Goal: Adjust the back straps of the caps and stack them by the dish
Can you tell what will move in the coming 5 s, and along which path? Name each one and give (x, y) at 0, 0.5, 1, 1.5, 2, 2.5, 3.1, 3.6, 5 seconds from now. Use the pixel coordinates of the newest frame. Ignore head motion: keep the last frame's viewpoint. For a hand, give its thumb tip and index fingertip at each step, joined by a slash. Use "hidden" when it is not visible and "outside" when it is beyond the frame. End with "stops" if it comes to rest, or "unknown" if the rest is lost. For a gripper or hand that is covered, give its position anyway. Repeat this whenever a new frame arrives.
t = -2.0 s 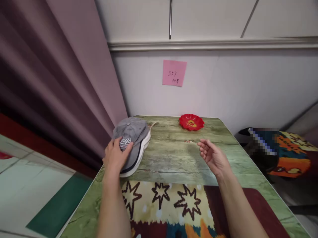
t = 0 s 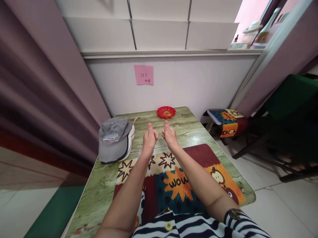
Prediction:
gray baseball cap: (114, 138) (114, 138) (114, 138) (114, 138) (114, 138) (114, 138) (114, 138) (118, 138) (156, 132)
left hand: (149, 124)/(157, 139) (148, 125)/(156, 140) (150, 128)/(156, 141) (151, 167)/(152, 169) (151, 166)/(152, 169) (151, 167)/(152, 169) (123, 139)/(123, 140) (110, 127)/(112, 122) (146, 125)/(149, 121)

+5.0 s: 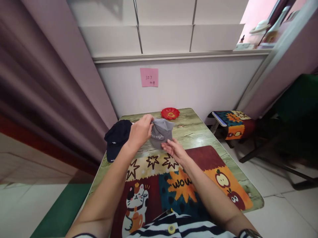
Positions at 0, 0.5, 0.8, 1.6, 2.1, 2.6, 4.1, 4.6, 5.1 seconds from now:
gray baseball cap: (161, 132) (166, 149) (168, 150) stops
left hand: (151, 125)/(154, 121) (165, 169)/(166, 168) (163, 145)/(163, 142) (162, 157)/(163, 151) (162, 155)/(165, 153) (163, 154)/(162, 151) (165, 156)/(164, 152) stops

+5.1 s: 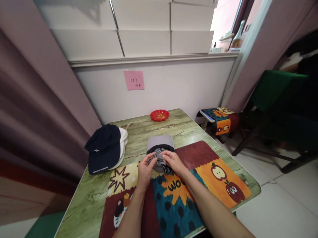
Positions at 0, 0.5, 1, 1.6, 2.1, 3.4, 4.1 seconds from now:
left hand: (157, 159)/(156, 153) (161, 161)/(158, 154) (161, 160)/(158, 155) (161, 160)/(159, 155) (163, 162)/(162, 157) (157, 158)/(158, 159) (156, 159)/(153, 157)
right hand: (162, 156)/(160, 156) (165, 154)/(163, 155) (164, 154)/(165, 159) (163, 156)/(165, 161) (164, 158)/(165, 160) (160, 165)/(161, 160) (174, 153)/(174, 153)

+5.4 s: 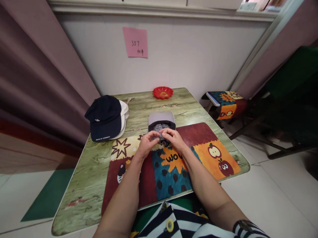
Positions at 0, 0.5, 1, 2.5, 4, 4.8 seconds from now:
right hand: (163, 134)/(163, 137) (163, 135)/(165, 138) (163, 138)/(165, 138) (162, 139)/(164, 140) (158, 140)/(158, 136) (159, 139)/(160, 136)

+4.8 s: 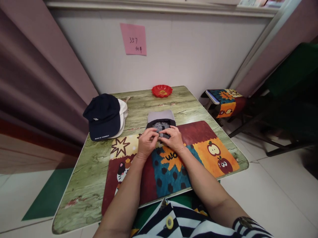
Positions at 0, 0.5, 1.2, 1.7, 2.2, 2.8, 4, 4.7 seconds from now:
left hand: (158, 135)/(159, 137) (158, 135)/(158, 135) (157, 134)/(155, 136) (159, 136)/(159, 133) (157, 135)/(158, 135) (157, 136)/(156, 135) (144, 132)/(148, 129) (149, 142)/(156, 138)
right hand: (158, 137)/(159, 134) (158, 136)/(160, 133) (158, 137)/(159, 133) (159, 136)/(159, 131) (165, 132)/(164, 135) (158, 139)/(158, 132) (177, 126)/(173, 124) (177, 138)/(171, 133)

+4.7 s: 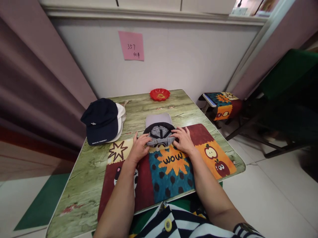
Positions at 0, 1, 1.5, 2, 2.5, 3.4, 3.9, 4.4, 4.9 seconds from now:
gray baseball cap: (160, 130) (154, 120) (152, 126) (152, 126) (154, 124) (186, 111) stops
navy baseball cap: (101, 121) (101, 121) (101, 121) (101, 121) (101, 121) (101, 121) (101, 121) (101, 121) (96, 114)
left hand: (147, 147)/(154, 142) (136, 113)/(137, 116) (141, 120)/(139, 115) (141, 125)/(139, 126) (146, 126)/(142, 125) (146, 137)/(146, 137) (137, 139)/(137, 139) (87, 110)/(82, 107) (83, 100)/(84, 100)
right hand: (175, 142)/(169, 137) (167, 108)/(164, 112) (161, 110)/(160, 109) (163, 121)/(165, 121) (171, 122)/(167, 123) (196, 119)/(198, 120) (191, 125)/(195, 121) (163, 130)/(161, 131) (162, 130)/(161, 131)

